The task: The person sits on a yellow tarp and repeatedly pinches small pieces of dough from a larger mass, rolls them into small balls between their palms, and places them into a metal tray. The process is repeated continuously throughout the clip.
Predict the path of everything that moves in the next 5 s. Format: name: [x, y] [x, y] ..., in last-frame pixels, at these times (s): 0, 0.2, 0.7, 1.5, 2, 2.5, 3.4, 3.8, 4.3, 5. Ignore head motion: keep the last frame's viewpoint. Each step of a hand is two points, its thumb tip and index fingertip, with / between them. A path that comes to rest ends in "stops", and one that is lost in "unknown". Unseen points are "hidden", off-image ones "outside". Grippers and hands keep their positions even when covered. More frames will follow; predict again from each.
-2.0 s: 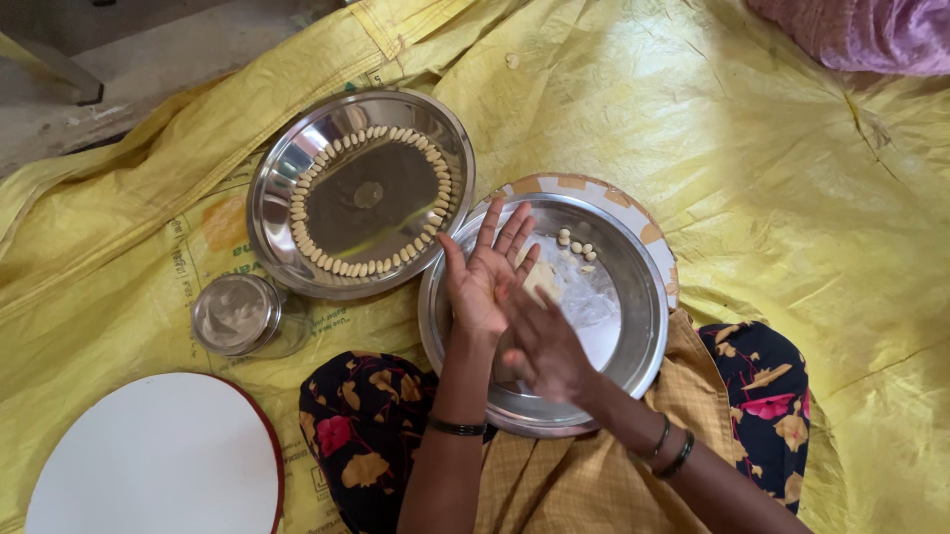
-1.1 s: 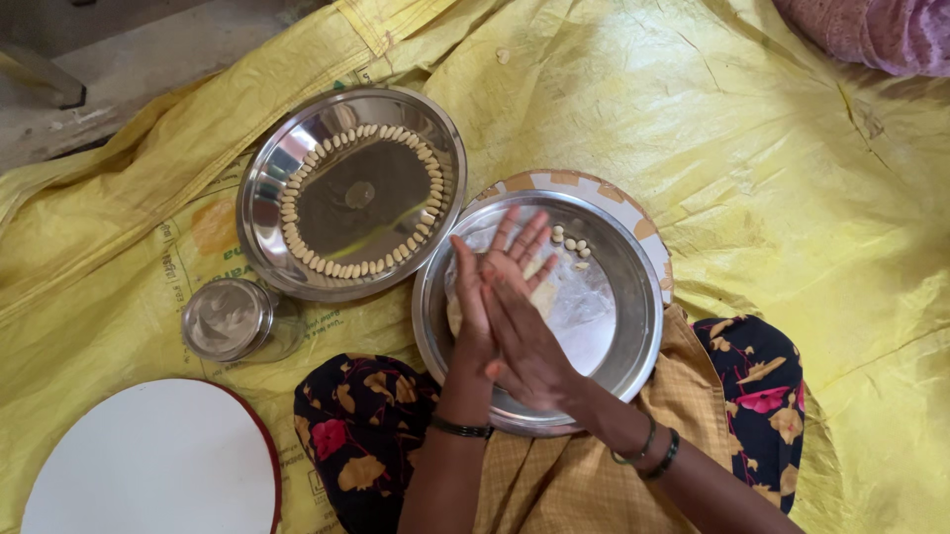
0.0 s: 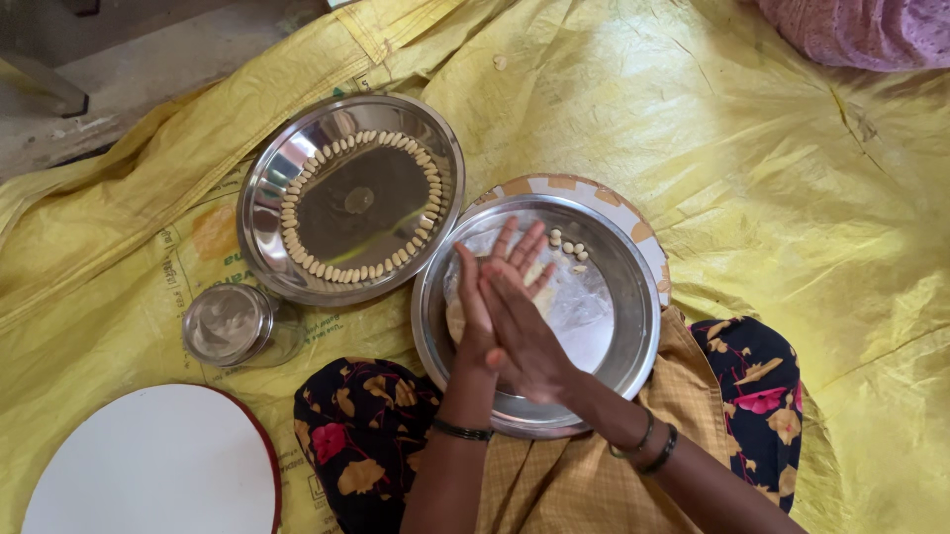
small dough ball: hidden hidden hidden [513, 295] [534, 290] [596, 265] [553, 283] [557, 283] [585, 265] [555, 281]
left hand: [455, 246]/[516, 218] [445, 252]/[505, 220] [462, 250]/[520, 226] [455, 246]/[497, 228] [511, 304]/[505, 251] [511, 334]/[500, 260] [545, 283]/[550, 287] [543, 283]/[551, 287] [537, 272]/[543, 280] [529, 295]/[530, 294]
right hand: [496, 349]/[494, 279] [496, 336]/[500, 271] [498, 332]/[502, 266] [517, 298]/[510, 278] [546, 289]/[536, 285] [607, 259]/[598, 258] [552, 295]/[549, 279] [555, 288]/[553, 276] [579, 266]/[576, 263] [574, 277]/[563, 277]

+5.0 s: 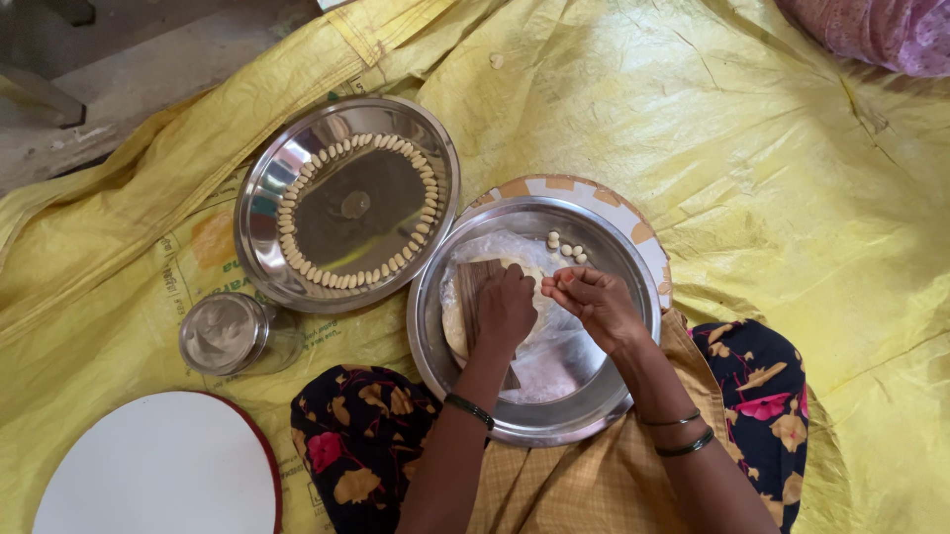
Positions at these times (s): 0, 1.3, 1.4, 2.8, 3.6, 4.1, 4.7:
small dough ball: [549, 282] hidden hidden hidden [539, 282] [583, 265] [592, 267]
left hand: [524, 296]/[526, 295] [430, 261]/[487, 229] [440, 257]/[502, 228] [430, 249]/[497, 217] [512, 261]/[501, 240] [507, 344]/[497, 266] [508, 339]/[503, 259]
right hand: [569, 278]/[557, 278] [480, 360]/[485, 295] [480, 359]/[489, 295] [475, 365]/[482, 289] [542, 296]/[537, 282] [578, 278]/[577, 266] [539, 286]/[542, 274]

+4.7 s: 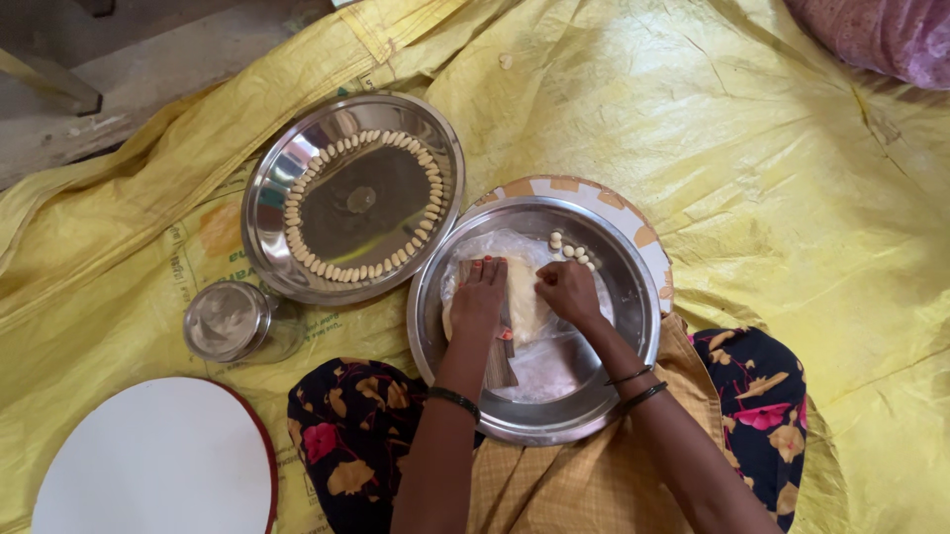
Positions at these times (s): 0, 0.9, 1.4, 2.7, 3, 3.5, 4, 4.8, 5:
small dough ball: hidden hidden [543, 280] [545, 272] [548, 255] [533, 280] [526, 285] stops
left hand: [505, 337]/[501, 257] [502, 334]/[512, 264] [498, 308]/[510, 258] [504, 333]/[509, 263] [504, 335]/[510, 265] [504, 328]/[510, 265] [505, 332]/[511, 261] stops
right hand: [537, 285]/[540, 273] [548, 290]/[541, 277] [548, 284]/[541, 276] [546, 273]/[545, 267] [562, 257]/[553, 248] [541, 282]/[532, 268] [533, 280]/[526, 272] [530, 280]/[515, 272] [524, 286]/[518, 274]

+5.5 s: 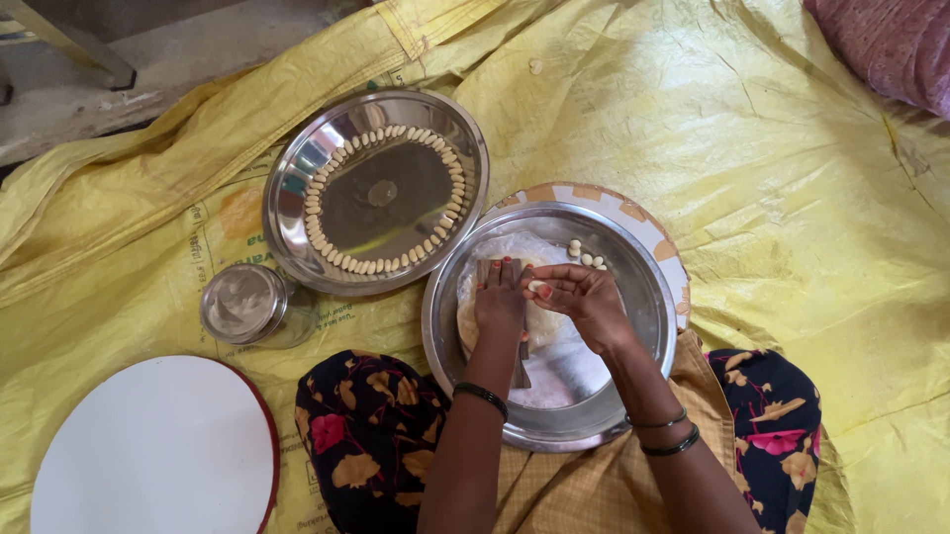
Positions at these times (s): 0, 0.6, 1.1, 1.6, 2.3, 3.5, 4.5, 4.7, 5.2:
small dough ball: [536, 286] [548, 286] hidden hidden hidden [520, 310] [559, 289] [563, 289] [592, 272]
left hand: [519, 337]/[529, 262] [520, 325]/[528, 259] [466, 242]/[517, 220] [460, 242]/[528, 211] [470, 237]/[536, 209] [468, 235]/[531, 215] [550, 288]/[554, 297] [547, 289]/[553, 291] [551, 278]/[553, 289]
right hand: [545, 288]/[536, 277] [547, 295]/[542, 282] [499, 333]/[504, 282] [508, 352]/[511, 291] [517, 347]/[528, 286] [532, 322]/[522, 294] [552, 299]/[548, 281] [559, 295]/[555, 283] [605, 265]/[592, 264]

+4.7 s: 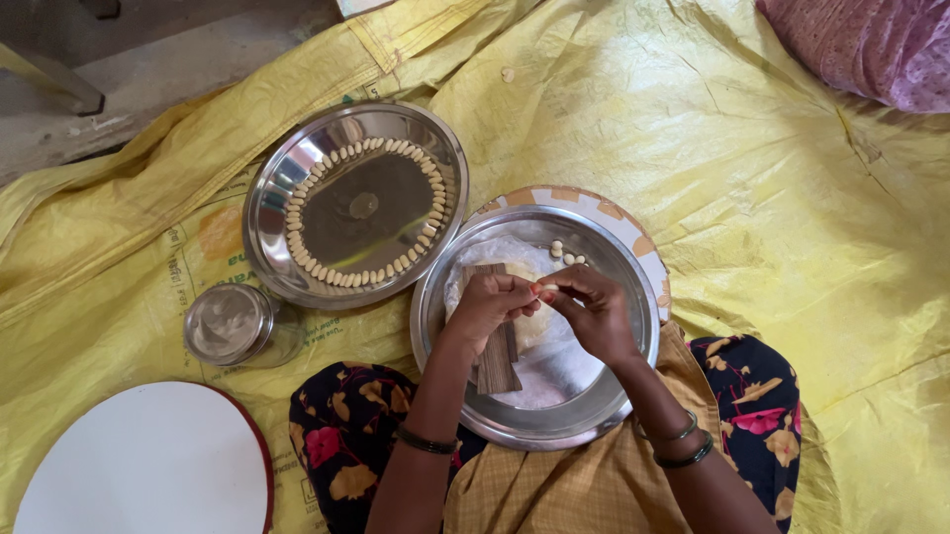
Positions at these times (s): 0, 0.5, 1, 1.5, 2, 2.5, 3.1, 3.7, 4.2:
small dough ball: [548, 289] [574, 271] [557, 282] hidden hidden hidden hidden hidden hidden
left hand: [533, 291]/[537, 293] [535, 279]/[537, 290] [523, 284]/[529, 285] [468, 245]/[524, 220] [460, 237]/[525, 213] [444, 239]/[508, 209] [451, 239]/[519, 213] [447, 243]/[512, 215] [442, 243]/[507, 215]
right hand: [545, 295]/[540, 284] [587, 264]/[574, 263] [570, 279]/[558, 274] [512, 331]/[514, 283] [503, 347]/[502, 288] [490, 350]/[494, 291] [493, 362]/[498, 288] [490, 348]/[498, 281] [487, 367]/[492, 294]

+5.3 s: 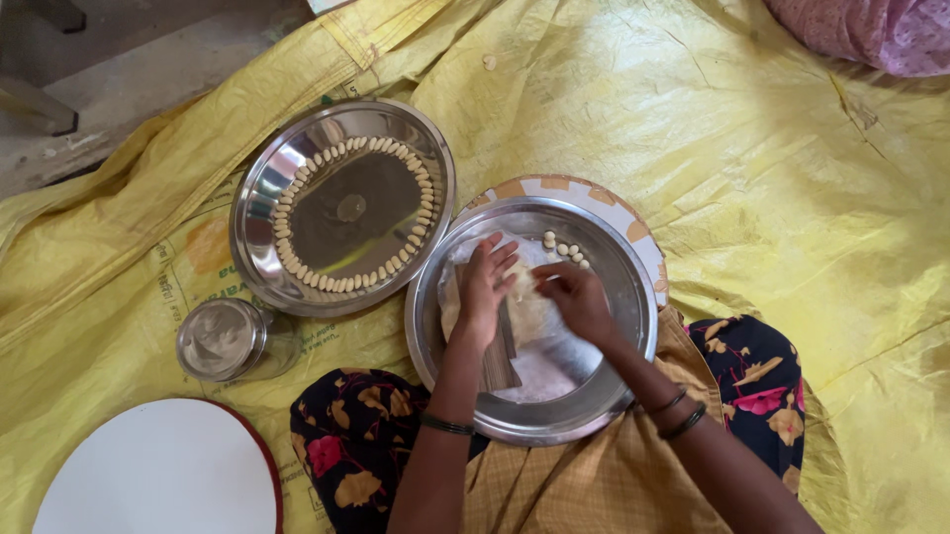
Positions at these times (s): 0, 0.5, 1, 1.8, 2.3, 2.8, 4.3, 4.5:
small dough ball: [537, 279] [572, 263] hidden hidden [585, 258] [585, 258] hidden hidden
left hand: [482, 244]/[501, 236] [514, 325]/[496, 259] [513, 326]/[501, 257] [516, 328]/[510, 260] [517, 327]/[511, 261] [512, 321]/[510, 261] [514, 327]/[508, 261] [514, 328]/[509, 261]
right hand: [541, 285]/[536, 272] [576, 266]/[566, 256] [549, 272]/[547, 266] [548, 284]/[540, 274] [555, 277]/[544, 270] [549, 283]/[543, 272] [557, 276]/[550, 262] [561, 275]/[553, 264]

